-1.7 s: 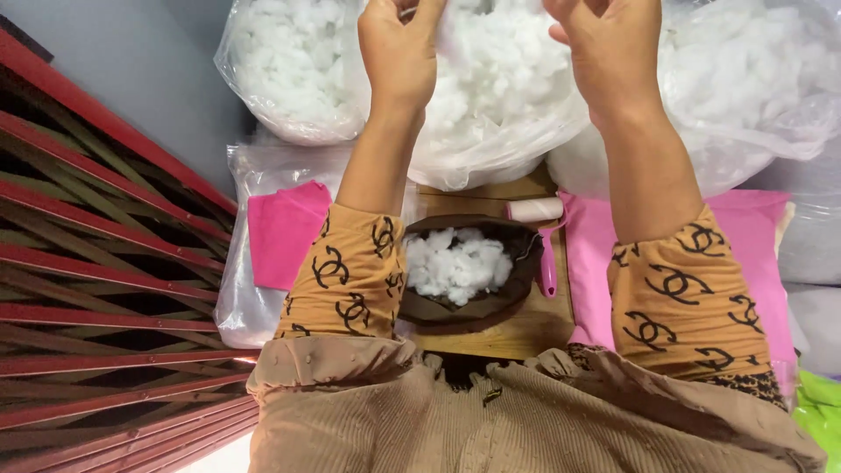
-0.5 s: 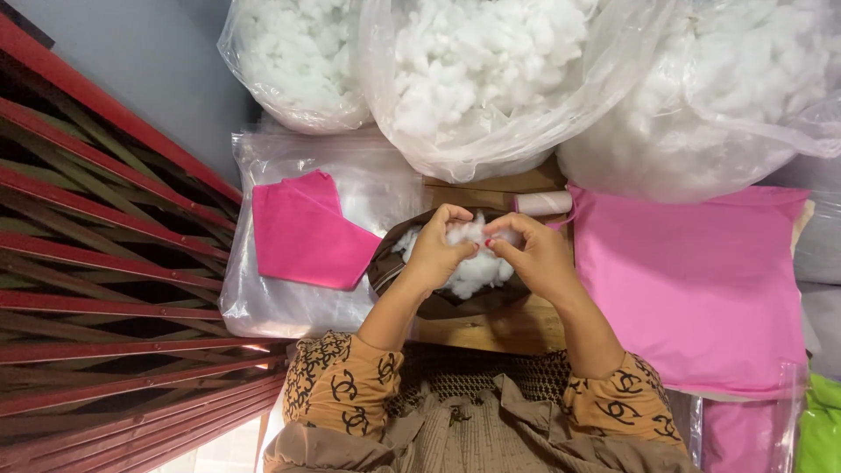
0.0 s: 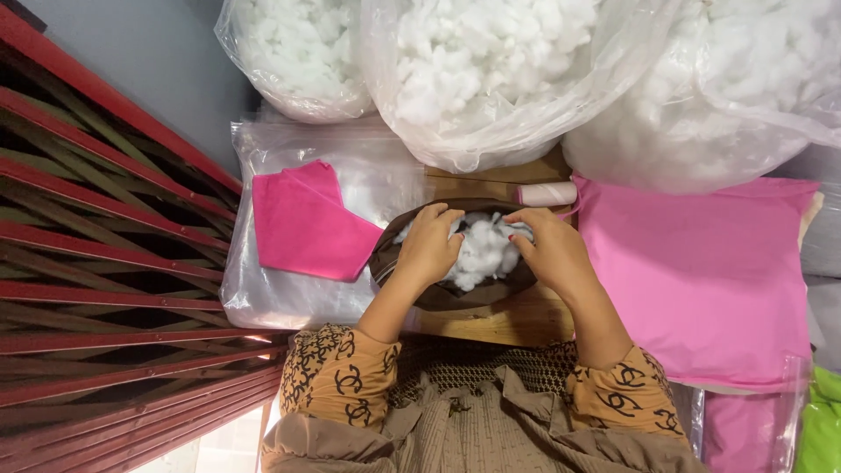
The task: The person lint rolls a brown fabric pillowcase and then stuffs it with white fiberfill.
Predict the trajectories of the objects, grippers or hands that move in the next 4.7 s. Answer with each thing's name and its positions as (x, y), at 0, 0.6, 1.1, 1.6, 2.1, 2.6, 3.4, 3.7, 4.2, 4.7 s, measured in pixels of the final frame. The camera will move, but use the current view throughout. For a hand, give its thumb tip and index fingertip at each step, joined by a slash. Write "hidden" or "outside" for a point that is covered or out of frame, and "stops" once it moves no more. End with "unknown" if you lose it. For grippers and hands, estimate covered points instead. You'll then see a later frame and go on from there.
clump of white fiberfill: hidden hidden (460, 64) (487, 151) (459, 229) (477, 216) (462, 225) (414, 216) (423, 220) (441, 228)
left hand: (462, 235)/(463, 213) (459, 199)/(456, 167) (432, 73)/(439, 68) (477, 162)/(474, 150) (463, 215)/(455, 208) (464, 215)/(455, 207) (453, 227)/(452, 217) (419, 212)/(419, 205) (432, 214)/(430, 207) (453, 223)/(448, 213)
right hand: (512, 241)/(504, 221) (483, 208)/(477, 173) (481, 57)/(475, 54) (497, 153)/(508, 116) (457, 265)/(446, 242) (514, 215)/(516, 195) (493, 231)/(497, 218) (483, 249)/(484, 221) (436, 271)/(428, 255) (481, 232)/(472, 208)

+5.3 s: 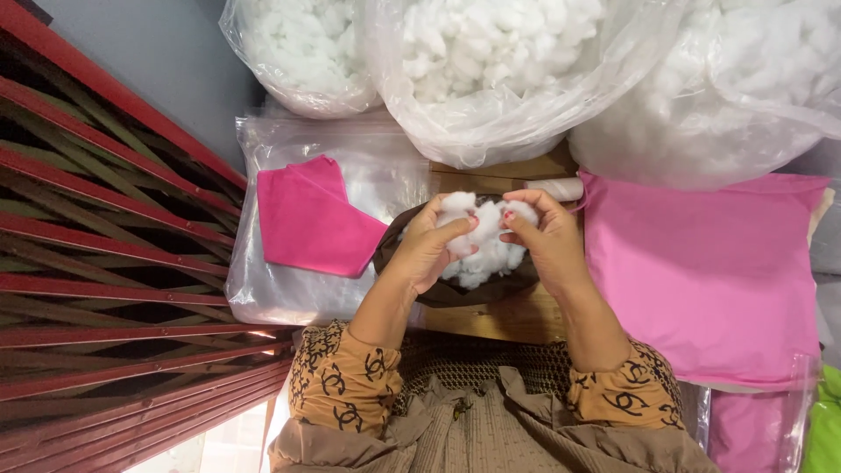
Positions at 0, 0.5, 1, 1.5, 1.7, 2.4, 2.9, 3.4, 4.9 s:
clump of white fiberfill: (476, 218) (454, 217) (438, 211) (469, 221) (465, 218) (473, 217) (443, 205) (483, 227) hidden
left hand: (481, 224)/(471, 204) (473, 231)/(466, 212) (444, 225)/(444, 205) (480, 228)/(476, 206) (467, 216)/(464, 203) (479, 232)/(481, 210) (452, 220)/(447, 196) (457, 237)/(463, 221) (464, 242)/(460, 224)
right hand: (507, 215)/(508, 196) (557, 192)/(558, 186) (650, 182)/(664, 171) (483, 238)/(486, 206) (509, 228)/(508, 213) (486, 242)/(487, 220) (536, 217)/(538, 199) (515, 218)/(513, 203) (490, 249)/(481, 212)

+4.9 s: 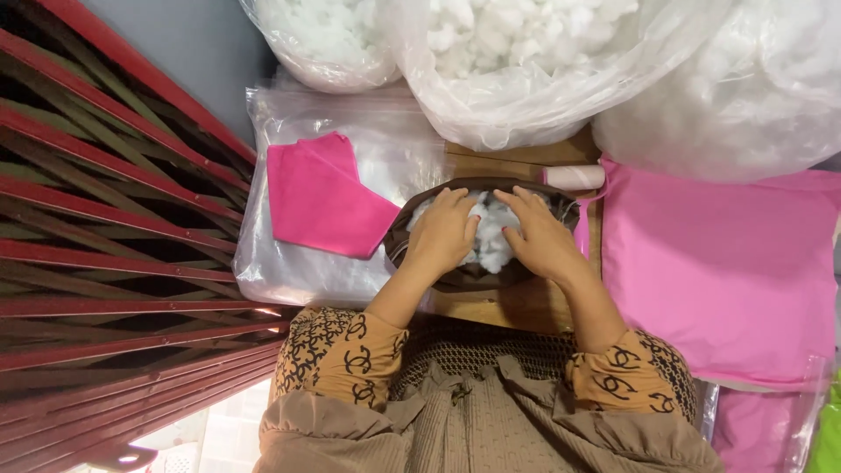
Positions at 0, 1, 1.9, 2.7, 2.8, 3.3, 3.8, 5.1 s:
clump of white fiberfill: hidden hidden hidden (486, 198) (497, 196) (522, 198) (504, 204) (511, 197)
left hand: (477, 228)/(474, 209) (519, 166)/(520, 121) outside (476, 189)/(481, 180) (487, 191)/(489, 180) (490, 202)/(487, 183) (457, 216)/(460, 179) (457, 210)/(462, 200)
right hand: (504, 235)/(496, 197) (531, 173)/(532, 134) outside (519, 227)/(497, 220) (528, 215)/(519, 195) (563, 191)/(566, 168) (525, 211)/(523, 194) (518, 212)/(529, 180)

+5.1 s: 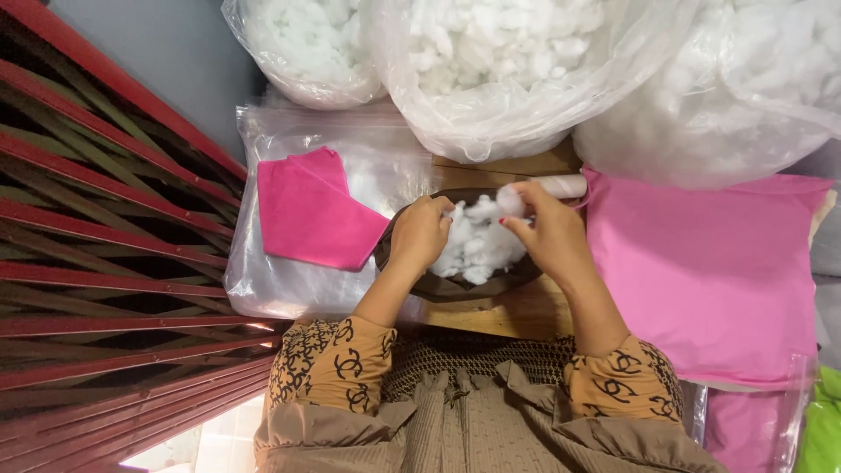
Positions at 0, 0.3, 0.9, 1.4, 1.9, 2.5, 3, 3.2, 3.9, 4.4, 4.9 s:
clump of white fiberfill: (497, 206) (460, 219) (447, 218) (457, 221) (458, 223) (465, 225) (472, 224) (480, 231) hidden hidden hidden
left hand: (445, 220)/(450, 210) (443, 217)/(451, 202) (435, 228)/(454, 190) (446, 233)/(457, 185) (447, 229)/(453, 188) (451, 232)/(457, 207) (443, 226)/(451, 209) (430, 224)/(442, 212) (471, 253)/(469, 227) (479, 243)/(475, 219) (463, 262)/(467, 232)
right hand: (504, 221)/(513, 190) (481, 239)/(470, 212) (480, 224)/(475, 199) (483, 227)/(478, 212) (472, 239)/(470, 204) (481, 244)/(477, 214) (495, 235)/(495, 227) (516, 238)/(513, 224) (485, 248)/(484, 214) (502, 255)/(491, 219) (492, 244)/(480, 219)

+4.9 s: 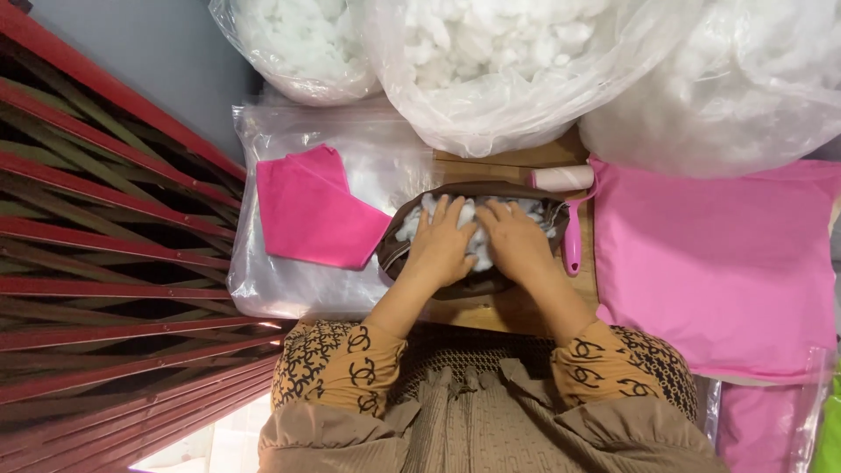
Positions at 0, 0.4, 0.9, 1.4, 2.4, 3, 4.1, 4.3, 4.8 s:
left hand: (466, 258)/(469, 228) (452, 251)/(456, 236) (438, 249)/(439, 237) (449, 247)/(454, 229) (463, 219)/(463, 208) (472, 237)/(472, 211) (467, 231)/(466, 204) (489, 173)/(493, 133) (464, 24)/(468, 39)
right hand: (495, 239)/(483, 214) (506, 261)/(504, 235) (493, 220)/(492, 216) (494, 240)/(487, 219) (497, 226)/(498, 215) (474, 228)/(478, 203) (477, 230)/(476, 196) (509, 170)/(514, 123) (537, 31)/(534, 33)

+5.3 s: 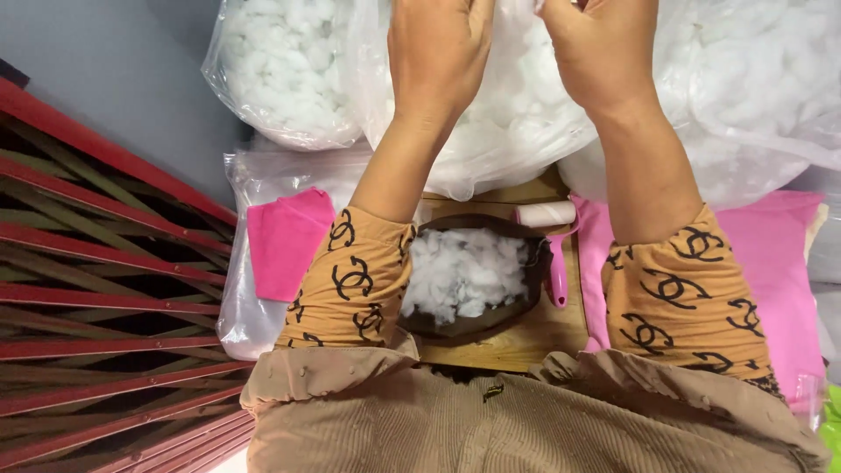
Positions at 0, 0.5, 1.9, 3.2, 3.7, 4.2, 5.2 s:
clump of white fiberfill: hidden outside (638, 29) (486, 236) (452, 230) (474, 251) (446, 241)
left hand: outside/(462, 13) (457, 57)/(456, 31) (490, 85)/(475, 67) (482, 238)/(476, 222) (444, 224)/(438, 219) (473, 254)/(471, 240) (459, 240)/(452, 231)
right hand: outside/(590, 10) (516, 13)/outside (587, 4)/outside (468, 274)/(476, 257) (522, 251)/(519, 248) (506, 256)/(502, 240) (496, 252)/(497, 237)

